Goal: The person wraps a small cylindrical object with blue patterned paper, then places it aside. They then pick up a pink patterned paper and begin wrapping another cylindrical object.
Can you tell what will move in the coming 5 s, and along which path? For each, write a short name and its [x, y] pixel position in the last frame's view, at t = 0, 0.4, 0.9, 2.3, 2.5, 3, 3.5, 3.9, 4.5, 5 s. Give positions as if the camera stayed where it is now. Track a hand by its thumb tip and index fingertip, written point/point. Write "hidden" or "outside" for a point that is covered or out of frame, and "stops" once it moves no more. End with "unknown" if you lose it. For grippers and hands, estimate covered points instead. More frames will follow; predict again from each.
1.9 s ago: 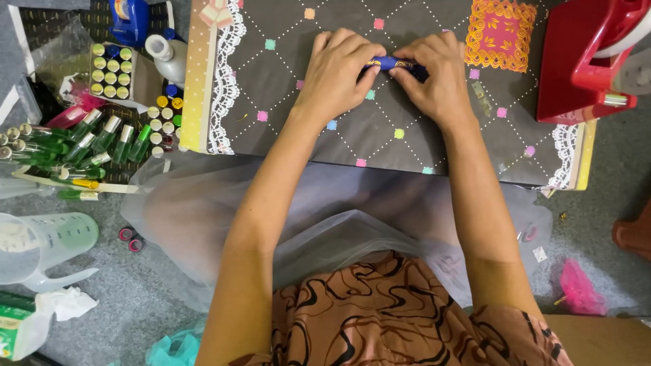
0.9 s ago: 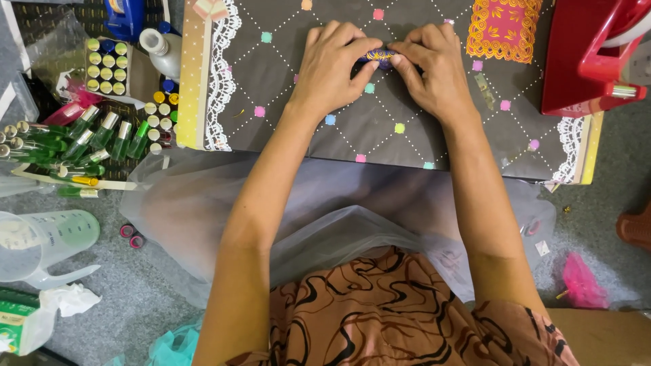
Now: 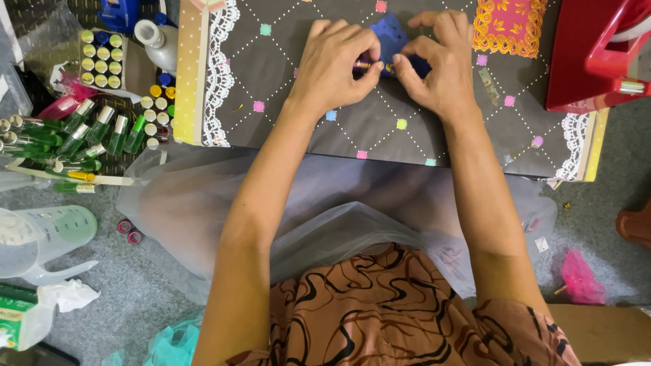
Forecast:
blue paper with gold pattern: [391, 43] [384, 51] [380, 54] stops
small clear vial with pink cap: [376, 67] [382, 83] [378, 83] [378, 87] [379, 86] [376, 91] stops
left hand: [376, 64]/[370, 61] [391, 83]/[382, 75] [373, 81]/[375, 79] [369, 92]/[368, 97] [371, 91]/[365, 96] [364, 91]/[364, 93] [364, 94]/[362, 96] [369, 105]/[365, 84] [369, 98]/[367, 91] [367, 94]/[366, 87]
right hand: [396, 54]/[405, 59] [399, 54]/[402, 54] [389, 89]/[396, 79] [386, 95]/[388, 83] [382, 92]/[387, 82] [374, 106]/[383, 81] [371, 101]/[383, 83] [379, 100]/[392, 84] [374, 103]/[384, 86] [374, 100]/[381, 83]

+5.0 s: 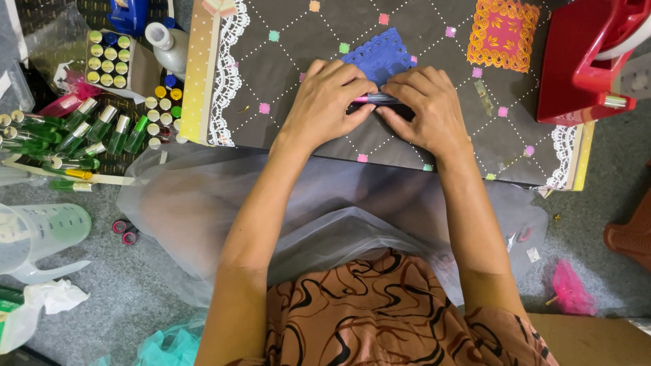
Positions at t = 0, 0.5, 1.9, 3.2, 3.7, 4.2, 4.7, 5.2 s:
right hand: [378, 107]/[385, 90] [382, 97]/[381, 88] [381, 100]/[385, 86] [383, 97]/[391, 92] [379, 96]/[380, 91] [375, 101]/[383, 87] [377, 94]/[381, 83] [378, 93]/[389, 81]

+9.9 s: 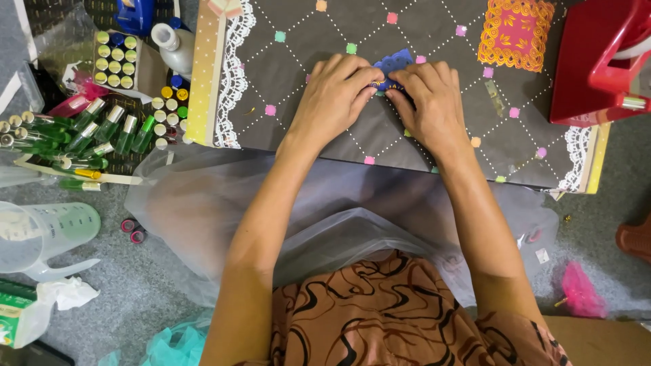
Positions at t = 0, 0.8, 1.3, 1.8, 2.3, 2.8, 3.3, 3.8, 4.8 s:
blue paper with gold pattern: [391, 69] [389, 71] [387, 72] [386, 76] [387, 77] [387, 77] [391, 84] stops

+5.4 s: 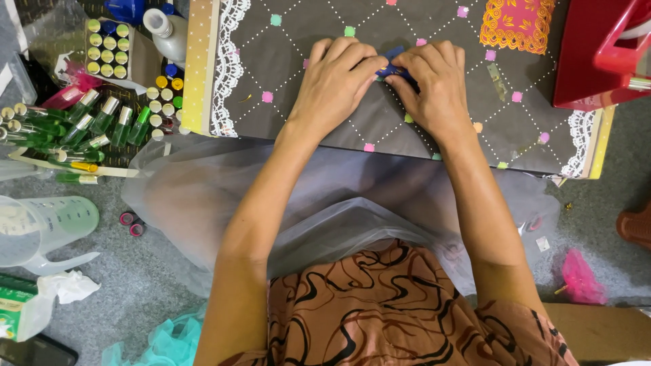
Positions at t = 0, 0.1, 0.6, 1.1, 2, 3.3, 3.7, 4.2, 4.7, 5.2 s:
blue paper with gold pattern: [393, 68] [393, 68] [390, 66] [397, 65] [398, 66] [388, 69] [379, 67] [395, 70] stops
left hand: [372, 68]/[381, 66] [368, 71]/[380, 65] [372, 73]/[382, 60] [372, 65]/[383, 65] [372, 66]/[384, 63] [368, 76]/[384, 41] [367, 81]/[365, 12] [371, 69]/[386, 64] [369, 72]/[386, 65] [377, 82]/[384, 57]
right hand: [387, 72]/[397, 62] [385, 73]/[398, 64] [385, 71]/[396, 60] [417, 50]/[413, 43] [405, 49]/[409, 50] [396, 78]/[402, 61] [398, 71]/[409, 66] [419, 62]/[451, 47] [399, 73]/[414, 45] [387, 85]/[402, 55]

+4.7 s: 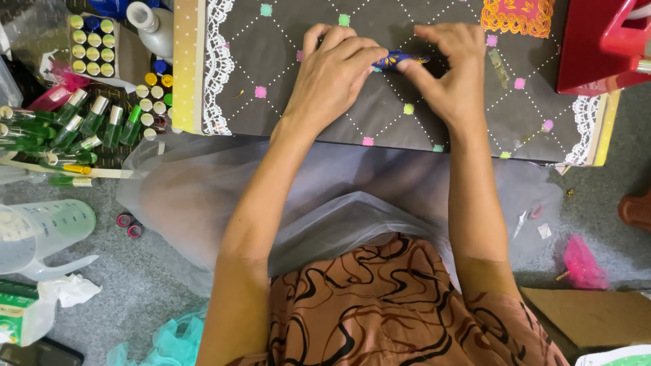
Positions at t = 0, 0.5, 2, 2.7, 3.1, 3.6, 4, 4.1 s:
blue paper with gold pattern: [394, 60] [392, 59] [406, 44] [403, 36] [404, 37] [394, 29] stops
left hand: [365, 61]/[384, 54] [374, 72]/[381, 46] [372, 64]/[391, 53] [375, 70]/[384, 35] [375, 78]/[369, 14] [367, 76]/[367, 54] [370, 76]/[366, 43] [370, 75]/[366, 43]
right hand: [398, 62]/[412, 32] [385, 75]/[400, 42] unknown

